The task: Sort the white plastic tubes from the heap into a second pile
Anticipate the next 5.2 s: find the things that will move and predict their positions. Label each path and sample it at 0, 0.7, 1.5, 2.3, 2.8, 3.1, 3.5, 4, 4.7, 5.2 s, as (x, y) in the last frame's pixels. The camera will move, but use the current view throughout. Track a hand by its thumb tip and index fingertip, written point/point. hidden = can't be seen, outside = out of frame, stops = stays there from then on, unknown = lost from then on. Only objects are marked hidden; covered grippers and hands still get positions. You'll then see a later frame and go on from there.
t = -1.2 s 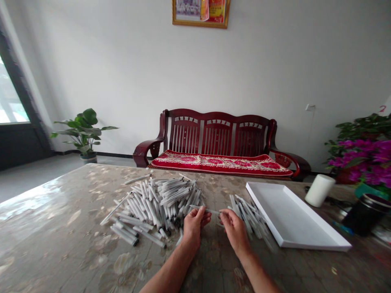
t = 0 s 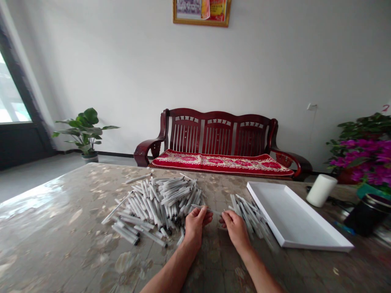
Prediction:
left hand: (208, 206)/(206, 211) (208, 206)/(206, 211) (212, 211)/(212, 206) (193, 210)/(191, 207) (195, 206)/(193, 207) (204, 210)/(204, 209) (204, 207)/(207, 208) stops
right hand: (222, 212)/(220, 218) (224, 214)/(222, 216) (238, 215)/(235, 213) (223, 219)/(216, 214) (224, 215)/(219, 208) (234, 204)/(229, 205) (234, 204)/(232, 213) (235, 205)/(232, 207) stops

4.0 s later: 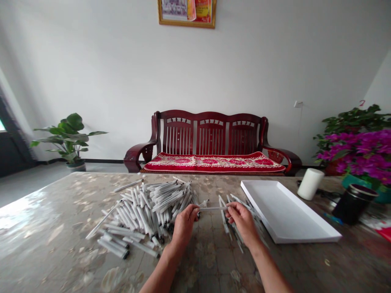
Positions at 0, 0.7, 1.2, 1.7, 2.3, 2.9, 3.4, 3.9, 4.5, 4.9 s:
left hand: (198, 209)/(200, 213) (198, 210)/(200, 212) (198, 209)/(200, 211) (198, 209)/(200, 211) (198, 208)/(200, 211) (196, 208)/(198, 209) (203, 220)/(207, 215) (196, 212)/(197, 209) (198, 215)/(199, 215) (203, 219)/(206, 217)
right hand: (228, 206)/(226, 208) (227, 208)/(226, 208) (229, 206)/(225, 206) (228, 207)/(227, 211) (228, 208)/(226, 212) (256, 202)/(254, 204) (222, 217)/(220, 214) (225, 216)/(222, 210) (222, 215)/(218, 210) (226, 207)/(226, 218)

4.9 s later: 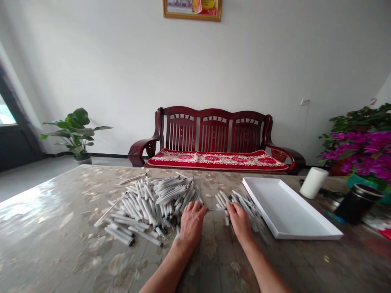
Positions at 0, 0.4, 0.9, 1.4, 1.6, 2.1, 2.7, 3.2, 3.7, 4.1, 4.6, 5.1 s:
white plastic tube: (214, 209) (213, 208) (214, 209) (214, 208) (214, 208) (214, 208) (214, 208) (214, 207) (236, 196) hidden hidden hidden
white plastic tube: hidden hidden hidden hidden hidden hidden hidden hidden hidden (197, 196) (203, 202) hidden
left hand: (204, 213)/(207, 211) (206, 211)/(207, 210) (206, 211)/(208, 209) (206, 211)/(209, 209) (205, 210)/(208, 208) (206, 210)/(209, 208) (206, 211)/(209, 209) (205, 211)/(208, 208) (197, 204)/(200, 201) (205, 200)/(203, 203) (209, 202)/(210, 208) (209, 204)/(210, 210)
right hand: (227, 202)/(227, 213) (225, 204)/(226, 214) (225, 205)/(224, 211) (225, 205)/(224, 211) (224, 206)/(223, 206) (225, 203)/(222, 207) (226, 205)/(223, 207) (226, 206)/(222, 206) (249, 198)/(247, 199) (235, 205)/(233, 203) (211, 212)/(209, 223) (226, 210)/(223, 206)

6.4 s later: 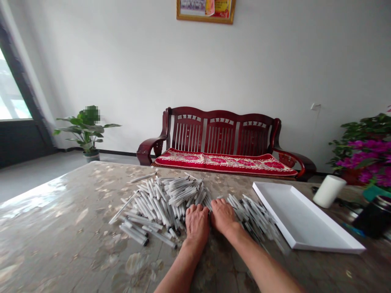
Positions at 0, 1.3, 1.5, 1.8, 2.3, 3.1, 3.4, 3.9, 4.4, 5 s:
left hand: (206, 213)/(208, 216) (216, 204)/(215, 204) (217, 206)/(214, 207) (217, 206)/(214, 208) stops
right hand: (215, 209)/(212, 209) (233, 209)/(233, 213) (231, 208)/(228, 219) (229, 210)/(228, 220) (229, 210)/(228, 218) (229, 210)/(227, 217) (229, 210)/(227, 215) (229, 211)/(227, 213) stops

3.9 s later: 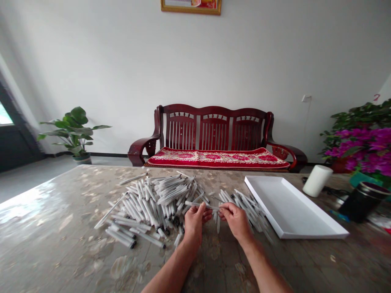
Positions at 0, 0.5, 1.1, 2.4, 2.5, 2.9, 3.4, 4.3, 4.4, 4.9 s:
white plastic tube: (200, 205) (198, 205) (199, 204) (192, 203) (191, 202) (199, 204) (190, 200) (205, 209) (207, 207) hidden
left hand: (207, 202)/(204, 208) (206, 201)/(202, 207) (208, 202)/(203, 207) (201, 199)/(199, 203) (200, 198)/(197, 202) (207, 203)/(203, 205) (197, 197)/(194, 200) (195, 196)/(197, 202) (192, 196)/(194, 202) (213, 205)/(209, 200)
right hand: (218, 207)/(217, 208) (219, 207)/(219, 209) (221, 208)/(219, 209) (233, 203)/(231, 204) (234, 202)/(231, 203) (221, 207)/(219, 210) (253, 199)/(252, 202) (212, 212)/(212, 222) (216, 211)/(214, 217) (231, 208)/(229, 207)

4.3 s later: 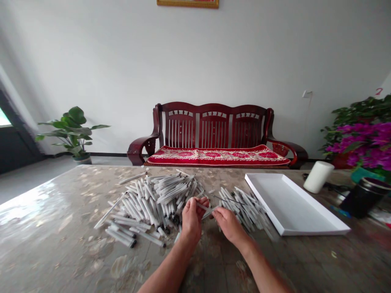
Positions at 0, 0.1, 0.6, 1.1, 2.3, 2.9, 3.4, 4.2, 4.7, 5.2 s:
white plastic tube: hidden hidden hidden hidden (197, 199) (198, 201) (198, 201) (198, 202) (193, 201) (189, 200)
left hand: (195, 195)/(196, 201) (192, 194)/(193, 200) (213, 203)/(209, 198) (207, 205)/(206, 193) (205, 200)/(202, 200) (204, 199)/(201, 204) (205, 200)/(201, 205) (205, 200)/(202, 204) (201, 197)/(198, 203) (197, 196)/(194, 201)
right hand: (212, 210)/(212, 220) (216, 209)/(214, 215) (231, 205)/(229, 204) (229, 207)/(226, 203) (215, 208)/(213, 219) (217, 205)/(215, 214) (218, 205)/(216, 207) (218, 204)/(216, 206) (223, 206)/(220, 204) (234, 199)/(231, 200)

